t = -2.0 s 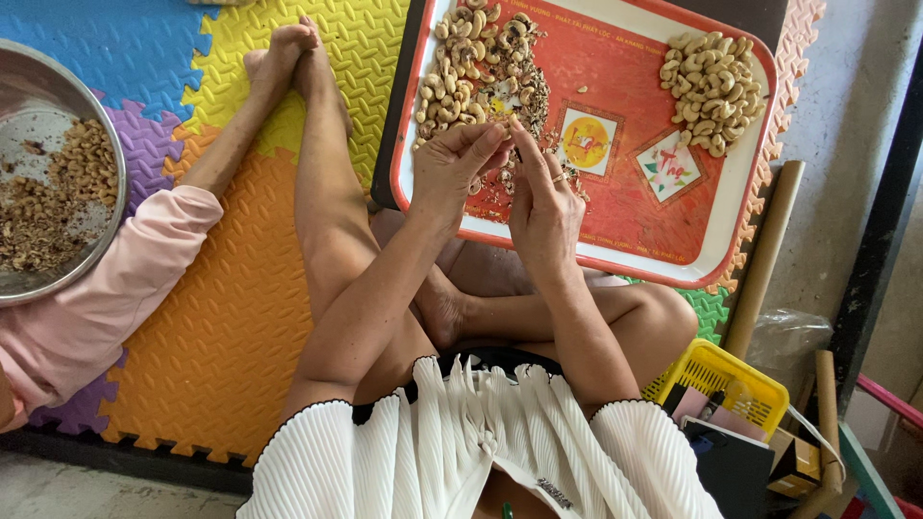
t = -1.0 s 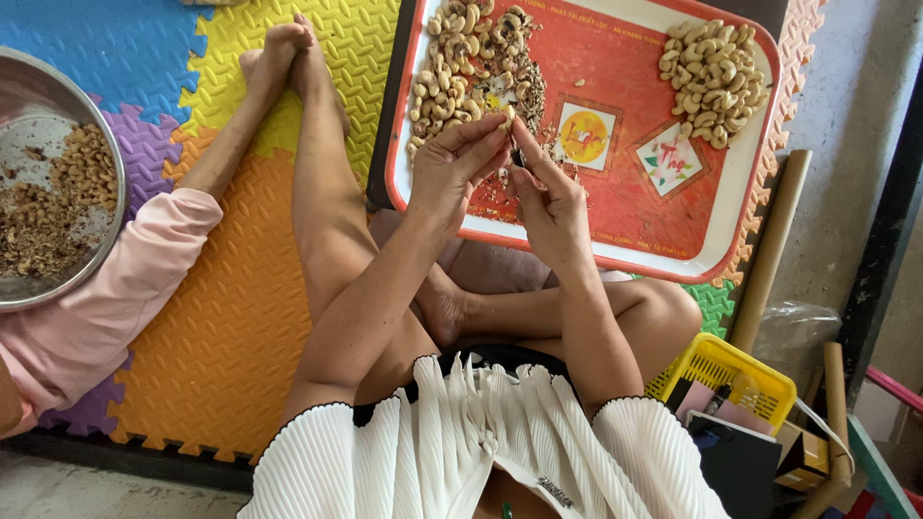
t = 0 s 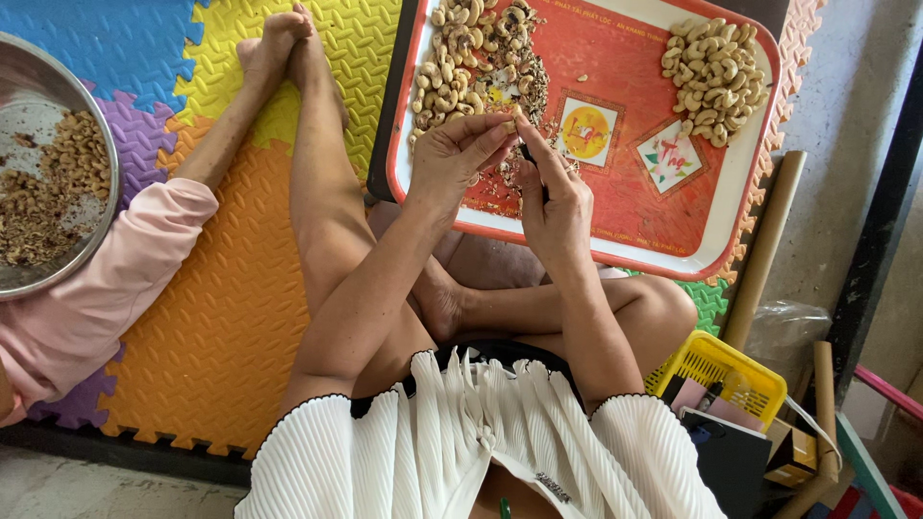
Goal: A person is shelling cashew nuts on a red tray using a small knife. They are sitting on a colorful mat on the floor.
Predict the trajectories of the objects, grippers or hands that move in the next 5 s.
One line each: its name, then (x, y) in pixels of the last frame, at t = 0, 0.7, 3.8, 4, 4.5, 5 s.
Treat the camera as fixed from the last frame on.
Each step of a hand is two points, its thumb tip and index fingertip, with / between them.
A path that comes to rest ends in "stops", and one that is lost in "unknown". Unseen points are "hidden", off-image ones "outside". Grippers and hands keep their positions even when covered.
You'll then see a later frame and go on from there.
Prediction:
small black-handled knife: (525, 154) hidden (600, 264) (601, 250) (538, 192) (528, 183)
left hand: (510, 134)/(510, 122) (515, 143)/(518, 140) (474, 2)/outside (512, 55)/(514, 46) (513, 165)/(515, 153) (514, 167)/(517, 142)
right hand: (528, 167)/(522, 125) (540, 178)/(526, 140) (601, 280)/(595, 245) (607, 268)/(597, 234) (541, 211)/(548, 168) (531, 203)/(539, 161)

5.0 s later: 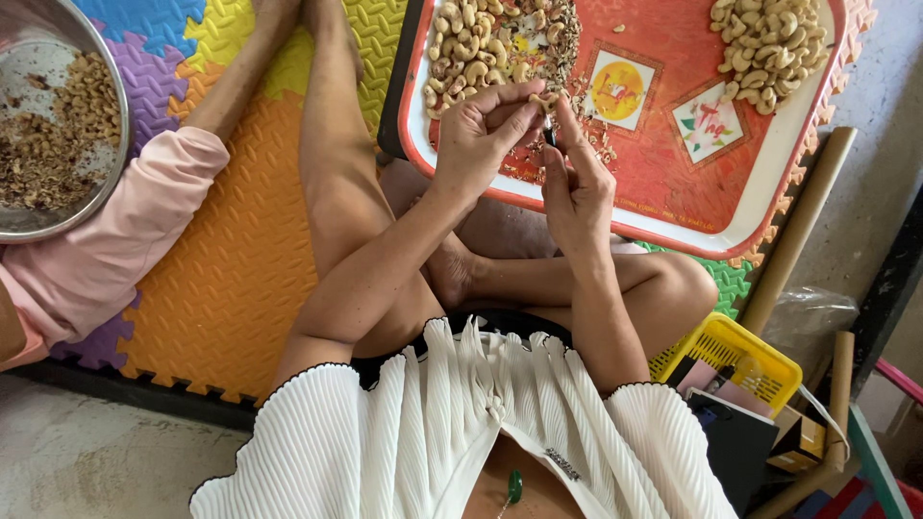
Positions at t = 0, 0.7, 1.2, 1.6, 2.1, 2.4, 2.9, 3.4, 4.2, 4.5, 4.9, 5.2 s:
small black-handled knife: (549, 137) (548, 136) (551, 131) (564, 137) (545, 133) (540, 133) (540, 127) (547, 123) (541, 130) (538, 129) stops
cashew nut: (544, 102) (543, 100) (541, 101) (540, 106) (537, 100) (537, 98) (531, 95) (536, 95) (533, 87) stops
left hand: (535, 118)/(541, 90) (533, 115)/(538, 94) (531, 115)/(540, 93) (530, 111)/(538, 92) (528, 110)/(533, 87) (528, 106)/(533, 88) (524, 106)/(529, 89) (527, 107)/(533, 89) (523, 100)/(526, 82) (524, 101)/(526, 81) stops
right hand: (551, 160)/(564, 112) (548, 157)/(556, 112) (555, 152)/(554, 112) (569, 152)/(566, 117) (546, 151)/(560, 103) (544, 155)/(558, 101) (541, 150)/(548, 106) (548, 141)/(548, 100) (545, 153)/(553, 100) (539, 152)/(548, 100) (536, 148)/(546, 94) (540, 149)/(538, 102)

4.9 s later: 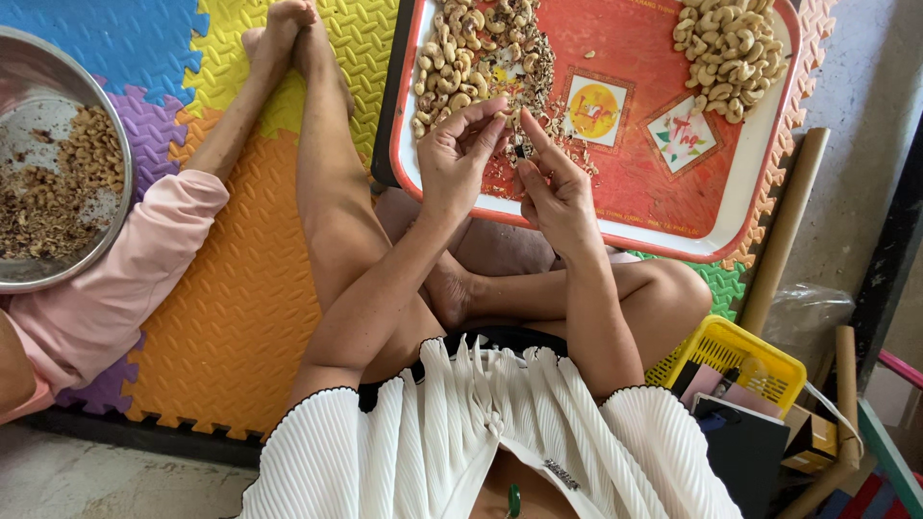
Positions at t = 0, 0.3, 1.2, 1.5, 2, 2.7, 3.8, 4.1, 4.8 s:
small black-handled knife: (521, 151) (518, 149) (524, 150) (536, 154) (538, 164) (531, 173) (528, 174) (527, 177) (521, 171)
cashew nut: (512, 112) (510, 112) (512, 113) (509, 109) (513, 121) (517, 129) (519, 132) (519, 133) (509, 124)
left hand: (502, 125)/(502, 105) (502, 125)/(503, 106) (510, 123)/(513, 101) (505, 123)/(511, 102) (513, 133)/(511, 101) (512, 138)/(513, 116) (518, 142)/(524, 115) (515, 140)/(522, 119) (513, 135)/(512, 114)
right hand: (523, 170)/(527, 121) (526, 170)/(521, 128) (535, 175)/(523, 129) (544, 172)/(534, 132) (544, 182)/(542, 134) (539, 192)/(530, 147) (536, 193)/(532, 146) (536, 196)/(531, 146) (526, 191)/(519, 148)

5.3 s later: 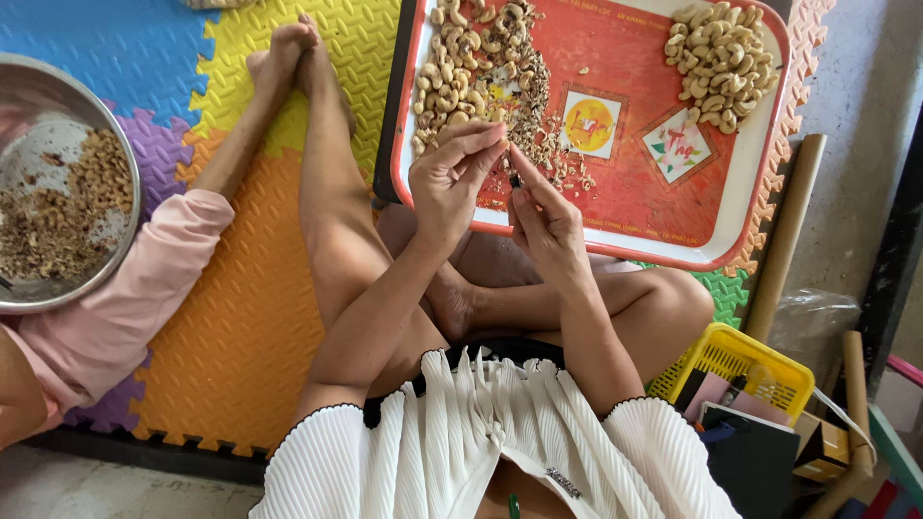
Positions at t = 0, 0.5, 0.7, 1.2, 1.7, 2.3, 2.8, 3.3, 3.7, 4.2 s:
small black-handled knife: (515, 180) (515, 176) (514, 176) (536, 171) (531, 171) (504, 173) (504, 174) (508, 176) (506, 176) (514, 175)
left hand: (504, 151)/(504, 135) (503, 149)/(502, 135) (504, 149)/(504, 136) (485, 133)/(485, 118) (483, 132)/(483, 118) (490, 139)/(487, 117) (495, 140)/(492, 118) stops
right hand: (519, 202)/(515, 158) (519, 201)/(515, 159) (519, 199)/(516, 159) (541, 183)/(541, 144) (535, 189)/(536, 146) (506, 193)/(506, 147) (508, 194)/(506, 149) (512, 191)/(509, 153) (512, 186)/(511, 149) (523, 190)/(518, 151)

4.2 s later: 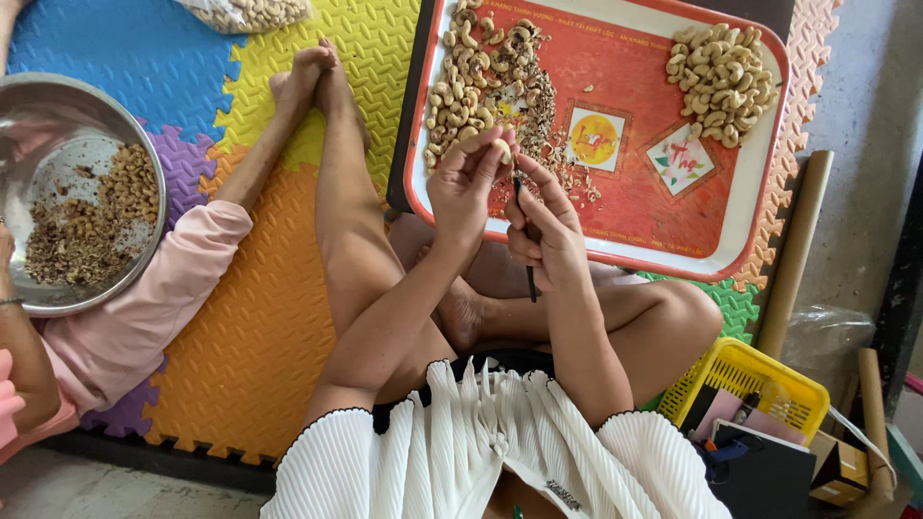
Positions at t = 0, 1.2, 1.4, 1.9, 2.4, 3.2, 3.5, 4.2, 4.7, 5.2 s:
small black-handled knife: (519, 186) (526, 180) (525, 181) (531, 180) (532, 178) (533, 175) (534, 173) (544, 174) (530, 188) (527, 187)
cashew nut: (502, 150) (520, 154) (518, 155) (520, 153) (520, 154) (522, 156) (523, 155) (521, 157) (521, 162) (518, 168)
left hand: (502, 158)/(502, 133) (518, 168)/(512, 139) (513, 170)/(509, 144) (514, 172)/(508, 146) (513, 174)/(509, 152) (511, 175)/(509, 165) (513, 176)/(507, 172) (517, 172)/(511, 153) (516, 176)/(512, 159) (518, 181)/(513, 181)
right hand: (528, 200)/(523, 164) (530, 202)/(533, 157) (527, 199)/(531, 151) (533, 198)/(542, 154) (533, 198)/(542, 157) (535, 195)/(545, 154) (535, 190)/(542, 154) (548, 192)/(553, 153) (529, 205)/(540, 160) (531, 206)/(536, 166)

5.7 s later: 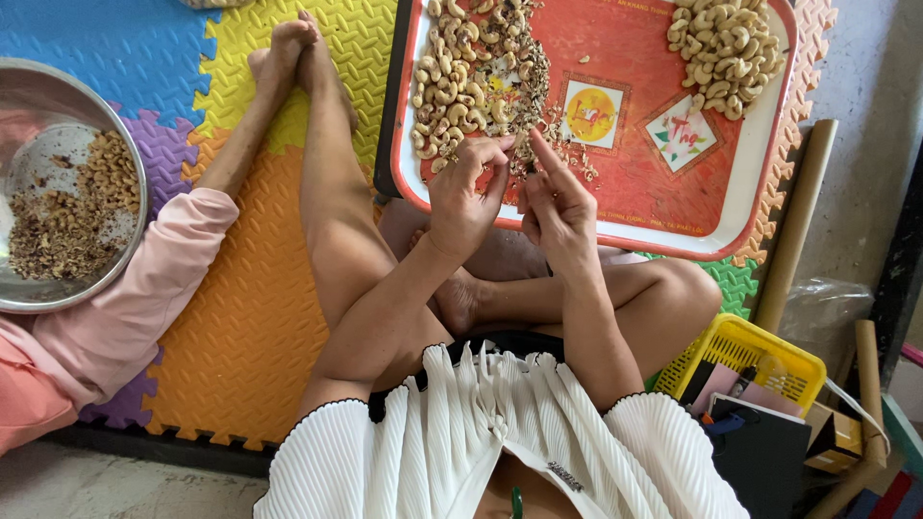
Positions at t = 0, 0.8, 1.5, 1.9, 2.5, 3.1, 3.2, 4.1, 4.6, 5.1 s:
small black-handled knife: (531, 169) (533, 169) (534, 169) (541, 166) (521, 165) (521, 159) (516, 163) (513, 162) stops
cashew nut: (512, 148) (519, 147) (523, 146) (528, 144) (515, 133) (508, 130) (507, 129) stops
left hand: (510, 164)/(506, 173) (512, 165)/(504, 180) (515, 166)/(505, 188) (519, 166)/(510, 181) (513, 155)/(511, 136) (508, 148)/(499, 119) (506, 149)/(496, 121) (504, 148)/(493, 126) stops
right hand: (533, 188)/(536, 142) (534, 188)/(537, 145) (538, 187)/(539, 145) (547, 182)/(545, 141) (523, 186)/(536, 137) (518, 180)/(525, 136) (514, 183)/(524, 134) (510, 181)/(522, 134) stops

